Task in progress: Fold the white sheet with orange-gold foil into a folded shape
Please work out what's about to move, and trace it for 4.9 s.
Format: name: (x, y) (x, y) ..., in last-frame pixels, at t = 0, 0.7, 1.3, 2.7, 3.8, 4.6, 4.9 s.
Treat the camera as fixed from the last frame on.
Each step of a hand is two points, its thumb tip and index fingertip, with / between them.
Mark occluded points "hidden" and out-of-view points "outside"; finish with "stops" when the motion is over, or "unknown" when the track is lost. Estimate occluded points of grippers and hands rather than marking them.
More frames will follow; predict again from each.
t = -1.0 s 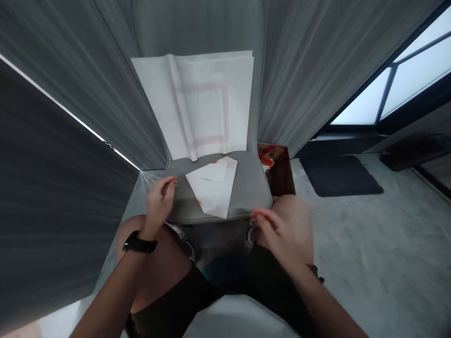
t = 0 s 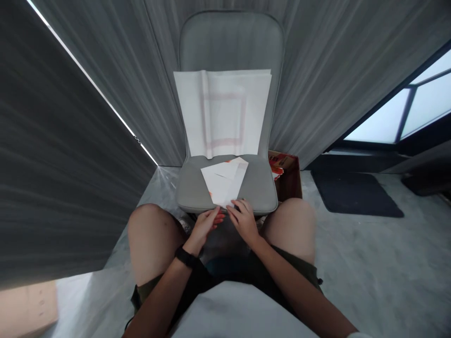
white folded paper with orange-gold foil: (225, 181) (230, 181) (233, 185) (228, 198) (239, 190) (236, 195) (238, 199)
left hand: (220, 207)/(222, 215) (216, 207)/(215, 220) (221, 197)/(215, 205) (213, 213)/(208, 207) (268, 222)/(272, 235) (213, 195)/(217, 184) (210, 209)/(214, 196)
right hand: (229, 213)/(224, 209) (265, 169)/(258, 168) (250, 171)/(254, 174) (252, 182)/(249, 179) (245, 162)/(241, 153) (266, 203)/(259, 194) (265, 200)/(258, 191)

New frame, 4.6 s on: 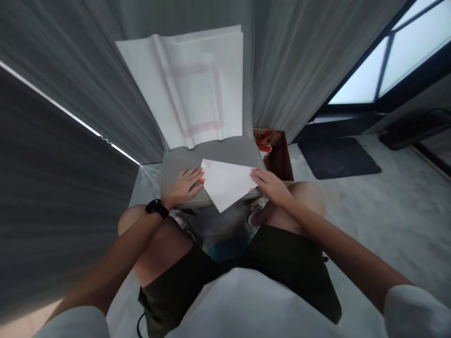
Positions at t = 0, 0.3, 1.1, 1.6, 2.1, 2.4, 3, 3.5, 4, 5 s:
left hand: (201, 187)/(204, 174) (201, 202)/(203, 187) (204, 191)/(205, 171) (200, 184)/(205, 174) (202, 190)/(206, 174) (198, 180)/(205, 175) (189, 185)/(193, 184) (190, 175)/(192, 178) (191, 171)/(191, 175) (193, 176)/(191, 180)
right hand: (257, 185)/(249, 177) (255, 181)/(247, 174) (254, 189)/(248, 178) (256, 185)/(252, 181) (257, 181)/(251, 179) (257, 183)/(251, 177) (249, 178)/(244, 176) (247, 170)/(250, 175) stops

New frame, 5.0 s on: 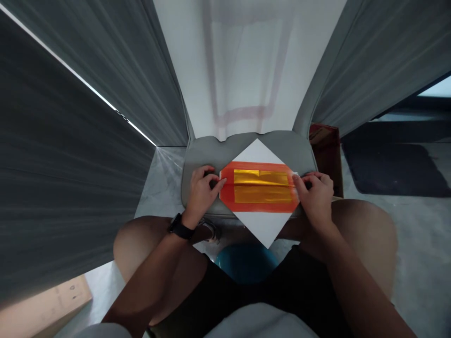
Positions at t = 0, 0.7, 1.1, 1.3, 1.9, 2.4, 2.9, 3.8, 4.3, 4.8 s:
left hand: (223, 178)/(219, 182) (219, 178)/(216, 179) (226, 190)/(237, 181) (231, 197)/(235, 177) (237, 200)/(232, 177) (236, 201)/(228, 178) (234, 200)/(226, 176) (229, 187)/(223, 175) (272, 203)/(269, 180) (260, 202)/(254, 181)
right hand: (295, 176)/(299, 185) (294, 175)/(301, 185) (295, 175)/(302, 183) (295, 176)/(301, 183) (296, 180)/(298, 172) (263, 197)/(267, 178) (274, 194)/(281, 178) stops

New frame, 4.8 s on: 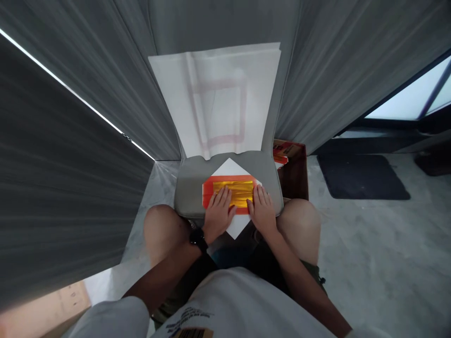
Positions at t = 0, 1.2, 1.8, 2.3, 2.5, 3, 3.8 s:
white folded paper with orange-gold foil: (231, 194) (232, 195) (232, 195) (232, 193) (232, 195) (230, 200) (231, 205)
left hand: (234, 206)/(231, 190) (211, 184)/(211, 173) (212, 185)/(211, 172) (210, 183)/(208, 171) (204, 190)/(204, 175) (205, 219)/(212, 202) (201, 215)/(210, 202)
right hand: (248, 200)/(253, 186) (248, 181)/(251, 170) (248, 183)/(254, 169) (252, 177)/(254, 167) (266, 183)/(266, 170) (252, 216)/(248, 192) (262, 207)/(251, 202)

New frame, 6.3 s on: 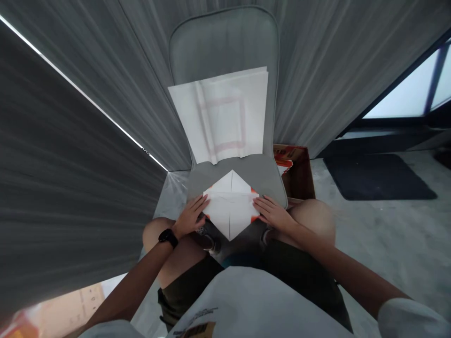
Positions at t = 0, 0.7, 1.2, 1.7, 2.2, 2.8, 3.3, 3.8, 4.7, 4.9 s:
white folded paper with orange-gold foil: (231, 203) (232, 206) (231, 193) stops
left hand: (204, 216)/(210, 200) (203, 214)/(209, 205) (204, 201)/(206, 203) (204, 196)/(204, 202) (204, 197)/(203, 203) (204, 197)/(202, 204) (204, 197)/(202, 202) (204, 197)/(199, 196) (211, 201)/(215, 191) (215, 202)/(215, 190)
right hand: (258, 214)/(250, 204) (259, 215)/(251, 205) (255, 197)/(258, 204) (255, 191)/(260, 201) (255, 191)/(260, 200) (255, 192)/(261, 200) (251, 196)/(255, 186) (225, 207)/(227, 192) (220, 210)/(226, 193) (222, 209)/(226, 193)

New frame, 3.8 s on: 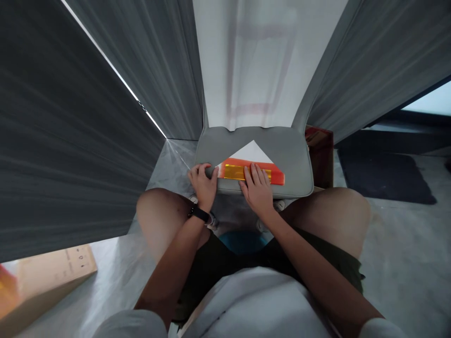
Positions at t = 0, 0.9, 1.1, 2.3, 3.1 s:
left hand: (215, 168)/(210, 166) (227, 173)/(231, 162) (230, 175)/(230, 162) (234, 177)/(222, 159) (266, 195)/(268, 177)
right hand: (240, 182)/(244, 167) (234, 185)/(243, 167) (236, 185)/(243, 167) (265, 192)/(270, 175) (266, 192)/(269, 176)

